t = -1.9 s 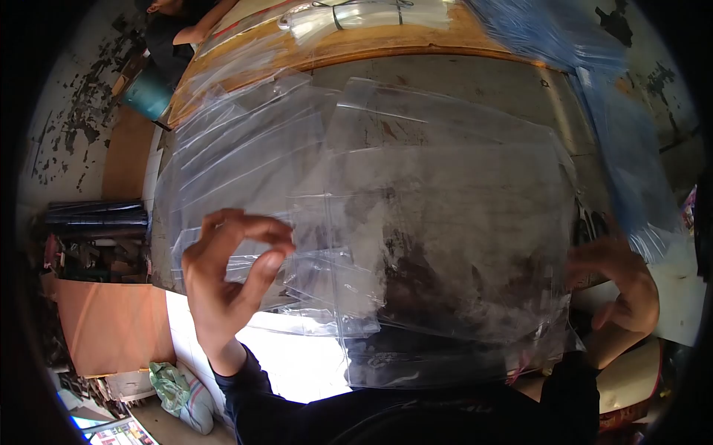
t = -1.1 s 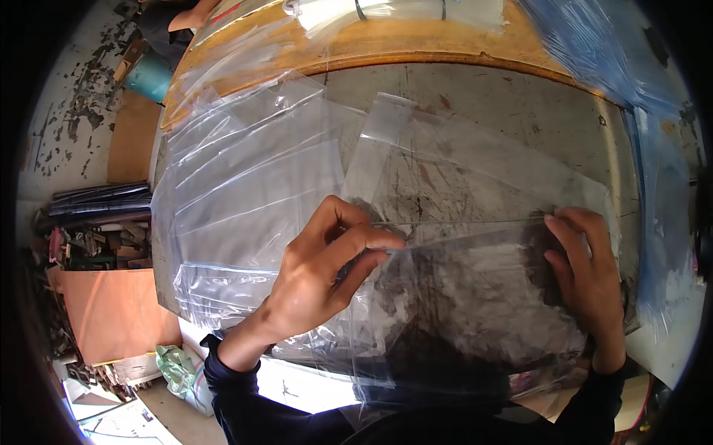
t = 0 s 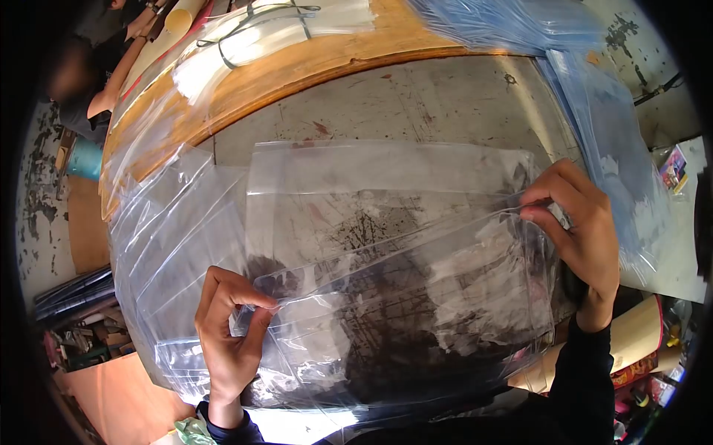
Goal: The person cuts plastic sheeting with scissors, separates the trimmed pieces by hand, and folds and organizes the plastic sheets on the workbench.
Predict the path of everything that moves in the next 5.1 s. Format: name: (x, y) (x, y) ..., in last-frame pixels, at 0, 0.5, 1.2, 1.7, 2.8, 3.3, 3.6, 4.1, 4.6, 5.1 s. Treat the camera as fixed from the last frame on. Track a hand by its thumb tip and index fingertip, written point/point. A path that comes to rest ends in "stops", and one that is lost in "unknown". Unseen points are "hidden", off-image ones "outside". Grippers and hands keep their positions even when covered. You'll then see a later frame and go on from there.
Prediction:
clear plastic bag: (407, 317) (413, 311) (404, 332) (412, 344) (161, 330) outside (338, 357) (326, 315) (349, 295) (344, 285)
left hand: (268, 308)/(265, 306) (272, 306)/(270, 309) (307, 327)/(283, 323) (307, 344)/(302, 363) unknown
right hand: (529, 214)/(535, 201) (542, 211)/(541, 202) (546, 224)/(537, 211) (543, 223)/(534, 211) (581, 198)/(593, 192) (561, 197)/(575, 188) (535, 339)/(553, 315) (477, 370)/(474, 356) (488, 345)/(478, 336) (488, 337)/(483, 335)

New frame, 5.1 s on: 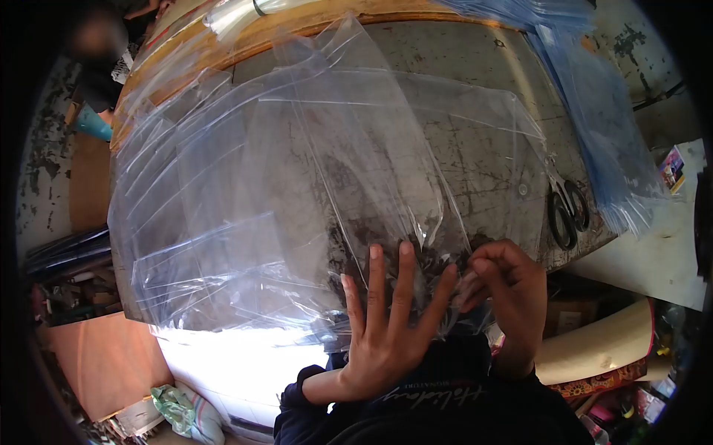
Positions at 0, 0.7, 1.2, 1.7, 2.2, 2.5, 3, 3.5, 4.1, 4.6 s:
clear plastic bag: (329, 189) (303, 190) (316, 189) (318, 187) (325, 189) (302, 199) (336, 201) (334, 207) (343, 206) (344, 207)
black-handled scissors: (559, 189) (559, 189) (559, 189) (559, 189) (560, 186) (559, 192) (573, 210) (565, 278) (525, 268) (524, 274)
left hand: (426, 303)/(444, 270) (435, 302)/(449, 266) (449, 297)/(469, 261) (460, 294)/(469, 260) (469, 305)/(469, 263) (406, 386)/(413, 313) (471, 201)/(470, 188) (469, 201)/(465, 193) (473, 191)/(478, 174) (472, 187)/(471, 167)
right hand: (473, 261)/(468, 261) (480, 255)/(470, 257) (467, 204)/(470, 199) (475, 183)/(465, 185) (564, 205)/(567, 174) (568, 219)/(569, 182) (587, 248)/(590, 224) (554, 297)/(578, 265) (531, 305)/(546, 281) (521, 309)/(538, 285)

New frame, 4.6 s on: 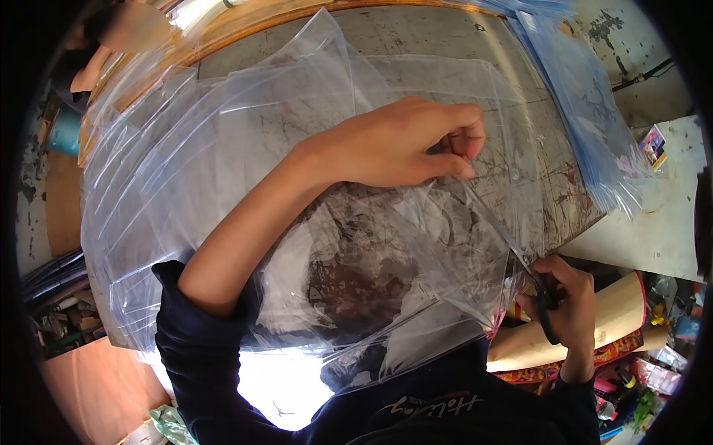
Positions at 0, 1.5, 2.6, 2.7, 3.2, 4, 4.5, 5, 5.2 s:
clear plastic bag: (329, 206) (318, 191) (320, 193) (319, 193) (319, 194) (322, 195) stops
black-handled scissors: (521, 260) (516, 278) (516, 278) (514, 278) (510, 276) (510, 276) (508, 273) (506, 272) (511, 278)
left hand: (467, 175)/(465, 154) (472, 331)/(506, 295) (472, 329)/(505, 298) (477, 342)/(506, 297) (477, 345)/(510, 300) (475, 350)/(510, 305) (466, 327)/(511, 311) (471, 351)/(508, 310) (484, 350)/(520, 310)
right hand: (521, 296)/(537, 271) (501, 349)/(508, 301) (501, 338)/(511, 299) (498, 336)/(510, 296) (492, 329)/(504, 295) (489, 331)/(499, 295) (486, 332)/(497, 291) (486, 332)/(498, 289) (493, 337)/(499, 286)

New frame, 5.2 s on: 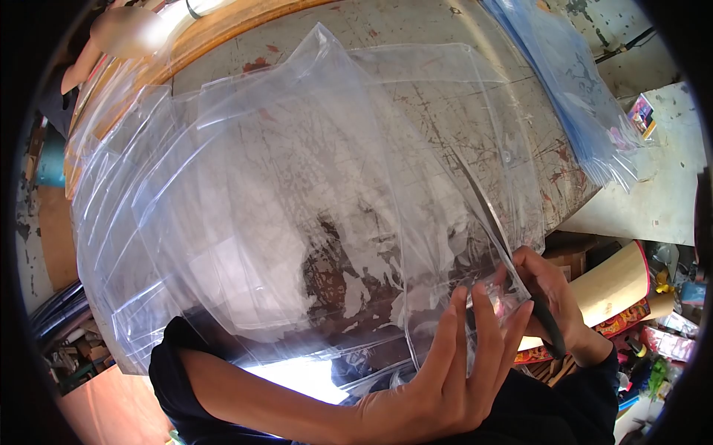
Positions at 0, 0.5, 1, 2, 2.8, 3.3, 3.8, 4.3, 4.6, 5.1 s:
black-handled scissors: (513, 265) (513, 266) (515, 262) (520, 272) (519, 274) (523, 276) (517, 276) (519, 273) (516, 275) (534, 254)
left hand: (492, 342)/(525, 298) (481, 338)/(520, 307) (503, 346)/(533, 308) (493, 349)/(531, 313) (472, 355)/(517, 313) (500, 350)/(533, 319) (468, 356)/(515, 318) (492, 351)/(532, 323) (491, 354)/(527, 322) (477, 341)/(522, 322)
right hand: (499, 325)/(501, 274) (499, 329)/(502, 275) (504, 331)/(505, 275) (506, 331)/(516, 288) (501, 330)/(513, 288) (510, 332)/(517, 295) (500, 334)/(510, 289) (500, 334)/(511, 289) (498, 335)/(509, 288) (519, 313)/(524, 268)

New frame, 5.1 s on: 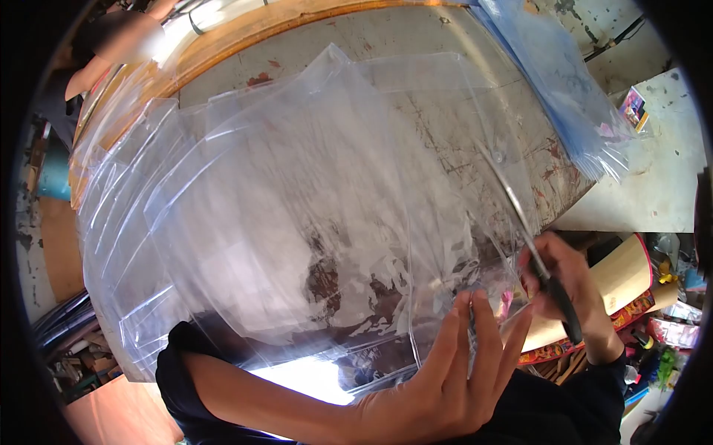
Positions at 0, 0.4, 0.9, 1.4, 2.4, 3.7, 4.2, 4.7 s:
clear plastic bag: (320, 217) (300, 199) (280, 170) (279, 154) (281, 165) (286, 184) (290, 187) (289, 189)
black-handled scissors: (531, 247) (498, 130) (471, 96) stops
left hand: (480, 331)/(522, 310) (440, 296)/(497, 277) (418, 293)/(461, 274) (412, 265)/(444, 206) (392, 245)/(423, 209) (405, 264)/(447, 224) (420, 253)/(434, 198) (422, 251)/(433, 197)
right hand: (520, 305)/(522, 261) (525, 183)/(535, 136) (452, 183)/(427, 157) (446, 173)/(426, 167) (444, 193)/(436, 180) (433, 53)/(432, 39) (439, 166)/(420, 152) (435, 167)/(430, 157)

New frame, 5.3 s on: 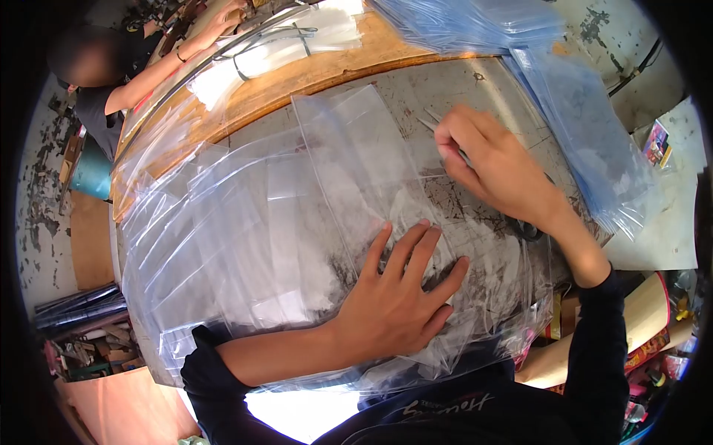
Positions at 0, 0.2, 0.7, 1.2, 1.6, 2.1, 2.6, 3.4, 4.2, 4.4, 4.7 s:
right hand: (444, 156)/(453, 145) (445, 187)/(455, 173) (444, 233)/(453, 216) (448, 232)/(452, 219) (461, 191)/(462, 180) (457, 234)/(455, 219) (450, 228)/(451, 213) (400, 151)/(408, 153) (410, 142)/(404, 151) (412, 159)/(412, 160) (426, 174)/(418, 172)

